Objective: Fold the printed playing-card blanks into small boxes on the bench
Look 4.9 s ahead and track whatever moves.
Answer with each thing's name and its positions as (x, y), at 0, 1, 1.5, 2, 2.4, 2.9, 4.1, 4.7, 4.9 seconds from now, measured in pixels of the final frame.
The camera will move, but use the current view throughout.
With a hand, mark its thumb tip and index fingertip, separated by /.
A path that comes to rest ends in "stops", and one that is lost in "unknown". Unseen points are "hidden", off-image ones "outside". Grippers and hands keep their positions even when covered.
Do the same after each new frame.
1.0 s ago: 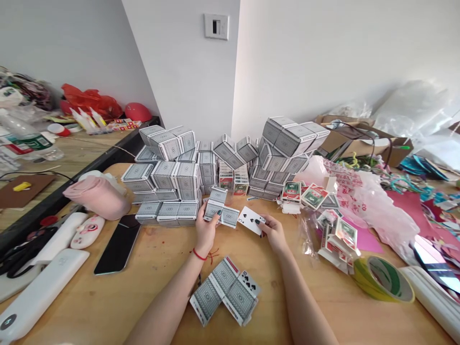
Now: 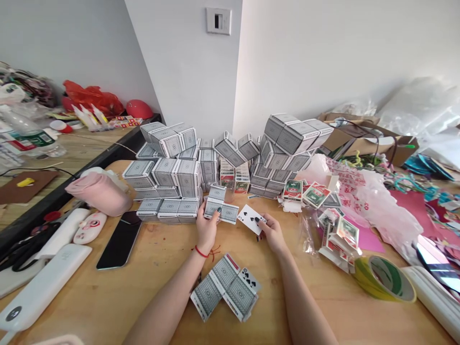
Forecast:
folded grey-backed card assembly: (221, 207) (222, 208) (224, 209) (229, 210) (231, 212) (231, 213) (237, 225) (233, 221) (233, 227)
spades number card: (252, 219) (248, 224) (248, 226) (249, 227) (249, 229) (250, 231) hidden hidden hidden
left hand: (219, 210)/(209, 200) (219, 211)/(210, 201) (223, 212)/(217, 202) (227, 215)/(223, 204) (229, 217)/(226, 204) (229, 216)/(227, 209) (230, 222)/(230, 218) (227, 220)/(230, 209) (229, 223)/(233, 212)
right hand: (257, 220)/(255, 219) (252, 223)/(248, 222) (252, 226)/(246, 223) (251, 224)/(246, 223) (249, 225)/(249, 231) (250, 226)/(250, 231) (268, 213)/(259, 209) (258, 218)/(256, 213) (256, 218)/(255, 215)

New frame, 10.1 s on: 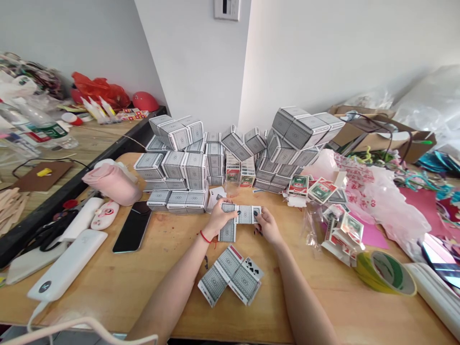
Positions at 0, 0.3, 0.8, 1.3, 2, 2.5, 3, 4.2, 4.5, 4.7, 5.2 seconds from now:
folded grey-backed card assembly: (236, 218) (236, 218) (236, 218) (236, 218) (235, 218) (235, 218) (242, 208) (237, 209) (235, 207) (239, 210) (237, 211)
right hand: (255, 213)/(256, 216) (256, 212)/(255, 216) (254, 211)/(251, 215) (253, 213)/(253, 218) (249, 215)/(252, 217) (249, 215)/(253, 219) (261, 210)/(258, 211) (255, 211)/(252, 203) (262, 208)/(251, 205) (259, 207)/(249, 203) (256, 210)/(248, 206)

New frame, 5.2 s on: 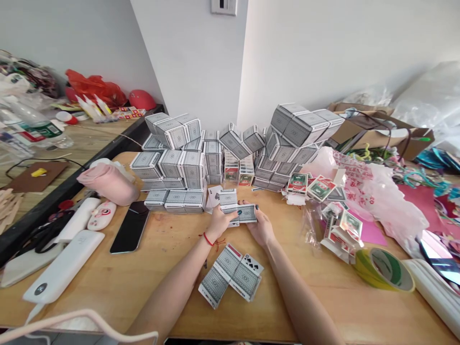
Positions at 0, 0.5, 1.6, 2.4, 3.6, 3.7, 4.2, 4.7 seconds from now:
folded grey-backed card assembly: (236, 210) (234, 210) (254, 197) (245, 200) (231, 207) stops
black ace card: (213, 196) (213, 196) (218, 195) (250, 219) (259, 207) stops
left hand: (241, 213)/(238, 203) (241, 213)/(239, 205) (224, 205)/(227, 197) (233, 212)/(239, 222) (229, 210)/(229, 204) stops
right hand: (255, 208)/(246, 205) (254, 209)/(249, 218) (265, 205)/(261, 208) (260, 207)/(256, 207) (262, 207)/(265, 197) (262, 207)/(265, 197) (263, 207)/(270, 201) (261, 207)/(272, 205)

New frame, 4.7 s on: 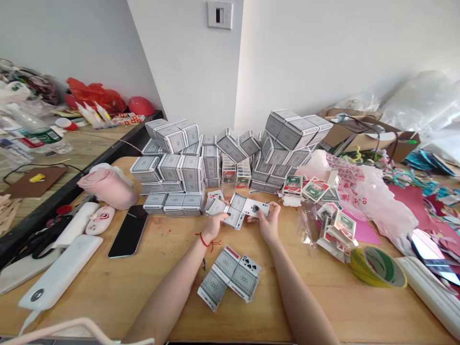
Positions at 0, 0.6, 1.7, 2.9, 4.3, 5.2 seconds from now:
black ace card: (256, 209) (254, 210) (251, 213) (251, 210) (249, 219) hidden
left hand: (227, 215)/(228, 208) (229, 214)/(233, 201) (232, 218)/(236, 207) (229, 215)/(234, 202) (226, 217)/(235, 208) (231, 220)/(238, 210)
right hand: (258, 209)/(268, 207) (255, 210)/(258, 209) (250, 212)/(255, 214) (256, 216)/(250, 212) (254, 222)/(250, 218) (249, 216)/(246, 214)

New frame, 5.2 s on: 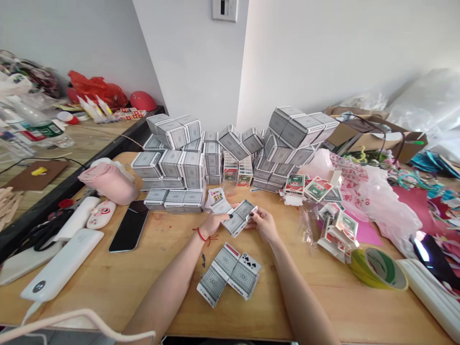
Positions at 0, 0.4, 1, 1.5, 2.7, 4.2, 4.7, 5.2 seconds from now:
folded grey-backed card assembly: (236, 216) (236, 218) (236, 217) (236, 217) (240, 216) (250, 194) (245, 194) (244, 194)
red and yellow face card: (216, 196) (216, 196) (216, 196) (216, 196) (216, 196) (215, 196) (228, 205) (244, 217)
left hand: (231, 217)/(239, 208) (233, 220)/(240, 210) (234, 218)/(242, 209) (233, 217)/(242, 208) (237, 216)/(244, 206) (225, 207)/(229, 200) (236, 218)/(243, 214) (241, 221)/(245, 212)
right hand: (250, 214)/(246, 212) (247, 215)/(248, 219) (252, 209)/(251, 218) (244, 218)/(247, 223) (249, 214)/(252, 223) (257, 212)/(255, 207) (253, 212)/(250, 207) (253, 210)/(250, 206)

